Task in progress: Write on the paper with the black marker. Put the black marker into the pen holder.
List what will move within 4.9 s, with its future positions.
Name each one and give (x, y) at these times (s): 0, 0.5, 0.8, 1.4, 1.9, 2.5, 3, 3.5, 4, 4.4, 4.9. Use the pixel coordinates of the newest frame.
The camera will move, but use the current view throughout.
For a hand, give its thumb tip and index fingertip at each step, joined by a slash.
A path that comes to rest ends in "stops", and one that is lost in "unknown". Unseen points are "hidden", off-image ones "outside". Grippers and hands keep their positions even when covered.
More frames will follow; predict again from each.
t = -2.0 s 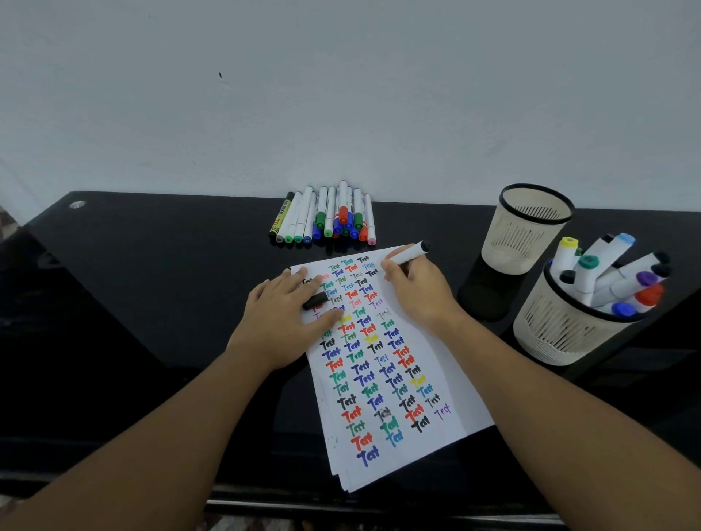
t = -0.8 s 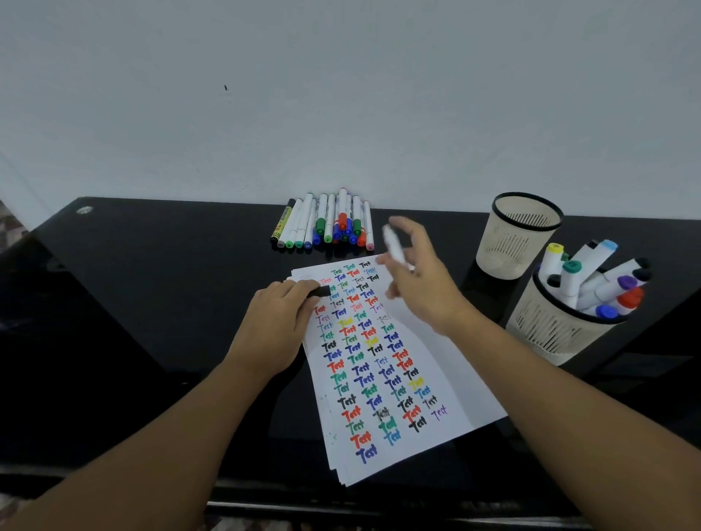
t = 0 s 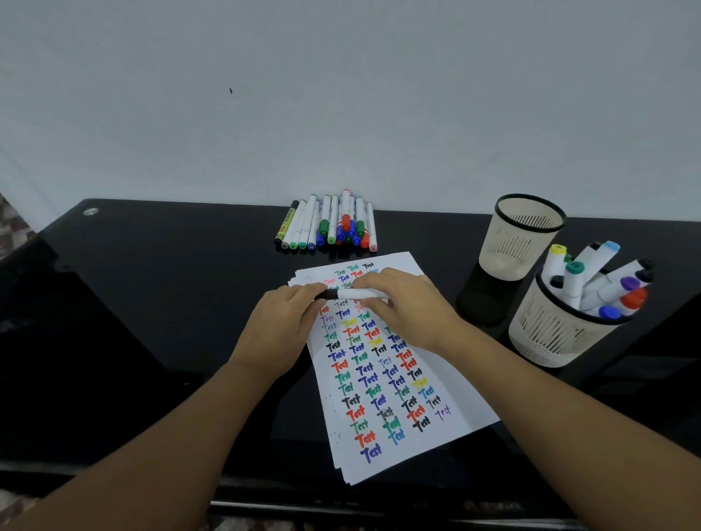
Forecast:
black marker: (357, 293) (361, 290) (380, 283) (411, 282) (441, 282) (644, 238) (622, 275) (605, 278) (600, 287) (596, 293) (591, 301)
left hand: (318, 303)/(322, 285) (331, 306)/(314, 262) (341, 317)/(324, 291) (346, 317)/(324, 289) (378, 380)/(355, 310) (377, 383)/(353, 314) (377, 383)/(352, 313) (377, 383)/(352, 313) (378, 383)/(352, 312) (379, 382)/(353, 315) (349, 338)/(324, 290)
right hand: (362, 297)/(350, 284) (359, 292)/(345, 253) (373, 287)/(352, 244) (389, 272)/(366, 245) (433, 287)/(430, 294) (620, 237)/(636, 249) (605, 271)/(637, 291) (610, 255)/(607, 256) (600, 284)/(588, 281) (593, 252)/(583, 244) (411, 277)/(403, 263)

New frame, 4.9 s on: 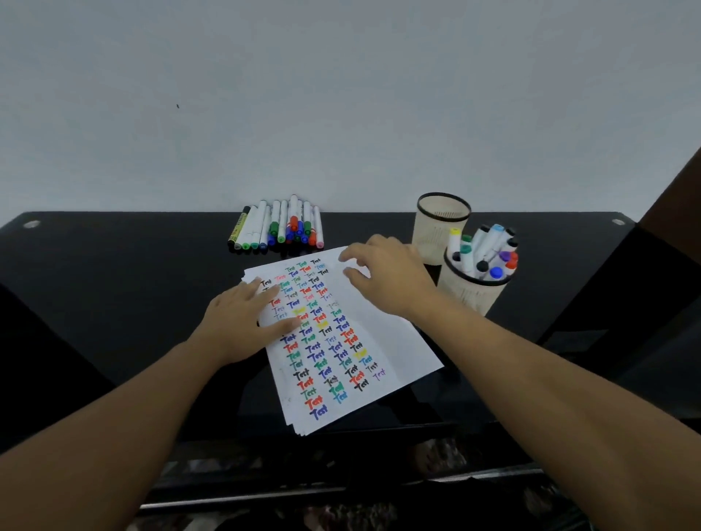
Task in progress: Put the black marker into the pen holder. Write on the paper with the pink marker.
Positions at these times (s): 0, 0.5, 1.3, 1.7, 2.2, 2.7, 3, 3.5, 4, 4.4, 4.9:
pink marker: (318, 227) (318, 227) (309, 250) (321, 287) (323, 292) (332, 270) (362, 247) (367, 258) stops
left hand: (298, 319)/(276, 282) (294, 315)/(278, 283) (293, 313)/(276, 283) (287, 308)/(272, 274) (276, 305)/(276, 295) (289, 311)/(296, 278) (289, 312)/(296, 284) (290, 311)/(292, 280) stops
right hand: (347, 262)/(340, 252) (317, 254)/(312, 243) (307, 255)/(300, 246) (302, 290)/(297, 283) (290, 299)/(287, 285) (335, 271)/(317, 254) (338, 249)/(333, 254) (337, 259)/(338, 270) (332, 264)/(332, 272) (334, 264)/(332, 269) (339, 262)/(338, 268)

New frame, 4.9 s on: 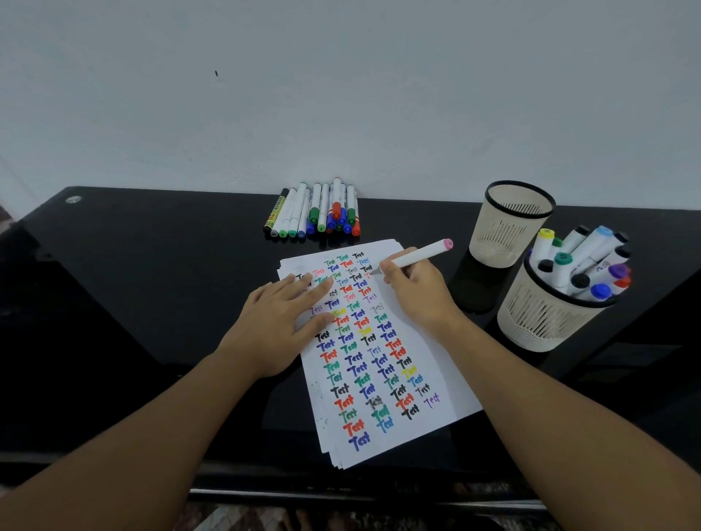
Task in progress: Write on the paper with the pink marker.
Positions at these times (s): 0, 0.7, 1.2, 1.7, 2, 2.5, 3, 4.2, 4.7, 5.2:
pink marker: (416, 256) (414, 257) (414, 257) (414, 258) (404, 264) (382, 259) (367, 284) hidden (384, 263) (405, 199)
left hand: (328, 313)/(329, 277) (329, 313)/(330, 276) (328, 313)/(330, 277) (328, 310)/(323, 269) (311, 306)/(312, 290) (309, 306)/(312, 291) (300, 295)/(301, 279) (327, 311)/(312, 281) (333, 318)/(315, 277) (333, 319)/(315, 279)
right hand: (386, 259)/(384, 265) (387, 259)/(383, 267) (388, 258)/(385, 267) (386, 258)/(387, 268) (386, 257)/(381, 249) (381, 252)/(371, 230) (367, 288)/(356, 275) (360, 265)/(337, 221) (378, 255)/(350, 241) (401, 204)/(398, 221)

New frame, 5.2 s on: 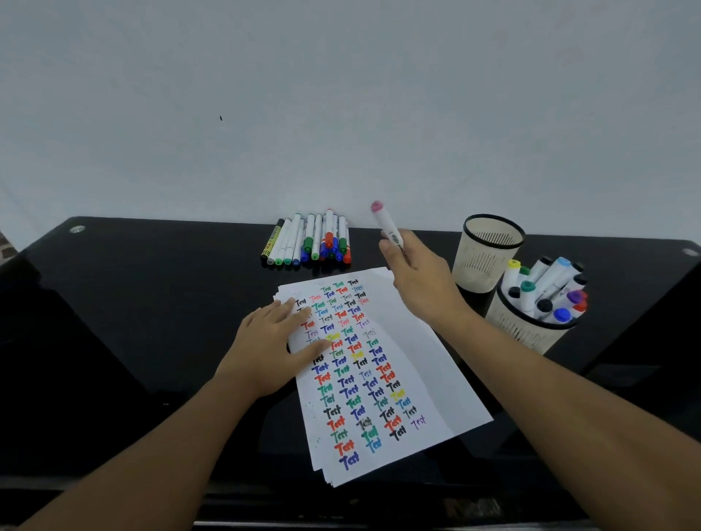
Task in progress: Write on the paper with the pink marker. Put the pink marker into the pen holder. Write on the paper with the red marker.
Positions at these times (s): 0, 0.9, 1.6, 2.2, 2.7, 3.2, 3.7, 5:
pink marker: (391, 232) (504, 188) (489, 208) (475, 225) stops
red marker: (347, 250) (347, 250) (347, 250) (347, 250) (347, 251) (352, 248) (361, 244) (347, 319)
left hand: (326, 343)/(309, 305) (326, 342)/(308, 305) (325, 340)/(306, 305) (322, 338)/(306, 305) (322, 336)/(306, 303) (322, 336)/(307, 304) (321, 336)/(306, 304) (310, 329)/(310, 309)
right hand: (386, 238)/(384, 252) (489, 197)/(504, 196) (436, 194)/(444, 193) (353, 266)/(341, 256) (352, 259)/(349, 251) (348, 264)/(347, 253) (361, 256)/(357, 249) (320, 322)/(324, 327)

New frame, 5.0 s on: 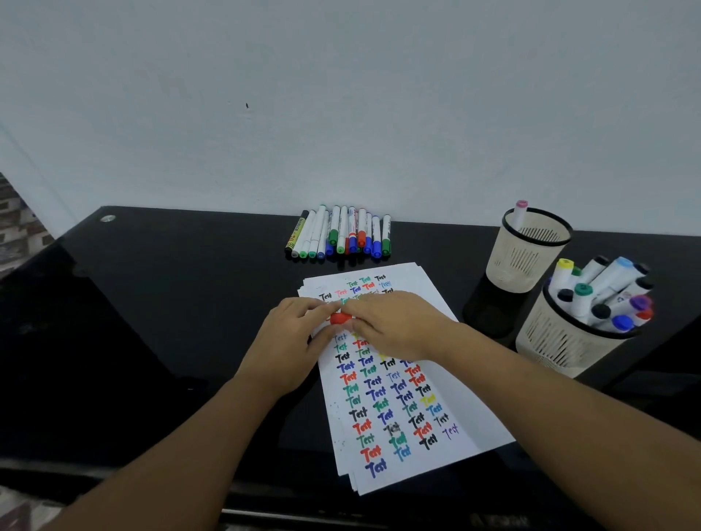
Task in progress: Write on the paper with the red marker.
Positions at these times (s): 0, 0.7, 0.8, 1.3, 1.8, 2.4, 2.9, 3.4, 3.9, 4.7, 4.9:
red marker: (375, 316) (408, 293) (403, 294) (438, 283) (441, 289) (437, 287) (441, 286) (441, 287) (441, 287) (441, 286) (448, 286)
left hand: (336, 326)/(335, 305) (344, 331)/(342, 289) (347, 331)/(355, 295) (347, 333)/(349, 297) (347, 332)/(347, 296) (347, 331)/(347, 297) (346, 331)/(346, 297) (346, 332)/(346, 297) (346, 331)/(345, 297) (347, 331)/(345, 295) (340, 327)/(335, 295)
right hand: (346, 319)/(350, 324) (402, 273)/(381, 275) (406, 276)/(387, 267) (408, 283)/(401, 286) (407, 289)/(405, 295) (402, 292)/(402, 298) (405, 291)/(407, 301) (410, 290)/(410, 295) (409, 290)/(409, 295) (411, 290)/(413, 294) (414, 286)/(415, 285)

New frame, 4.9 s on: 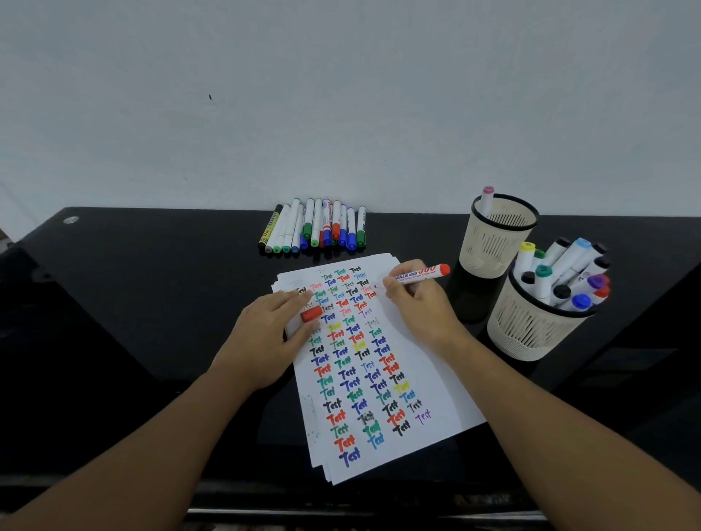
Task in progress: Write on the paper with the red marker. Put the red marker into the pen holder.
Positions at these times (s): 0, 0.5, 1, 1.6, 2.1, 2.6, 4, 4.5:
red marker: (419, 275) (374, 286) (364, 297) (338, 308) (360, 280) (377, 279) (503, 196) hidden
left hand: (313, 320)/(309, 288) (308, 319)/(310, 305) (297, 312)/(299, 293) (299, 316)/(303, 296) (320, 326)/(306, 292) (319, 326)/(307, 296) (322, 332)/(308, 301) (323, 332)/(305, 296)
right hand: (386, 276)/(389, 275) (392, 299)/(367, 258) (362, 296)/(350, 285) (339, 308)/(329, 294) (350, 284)/(326, 237) (367, 266)/(341, 251) (491, 185)/(509, 197) (429, 179)/(433, 183)

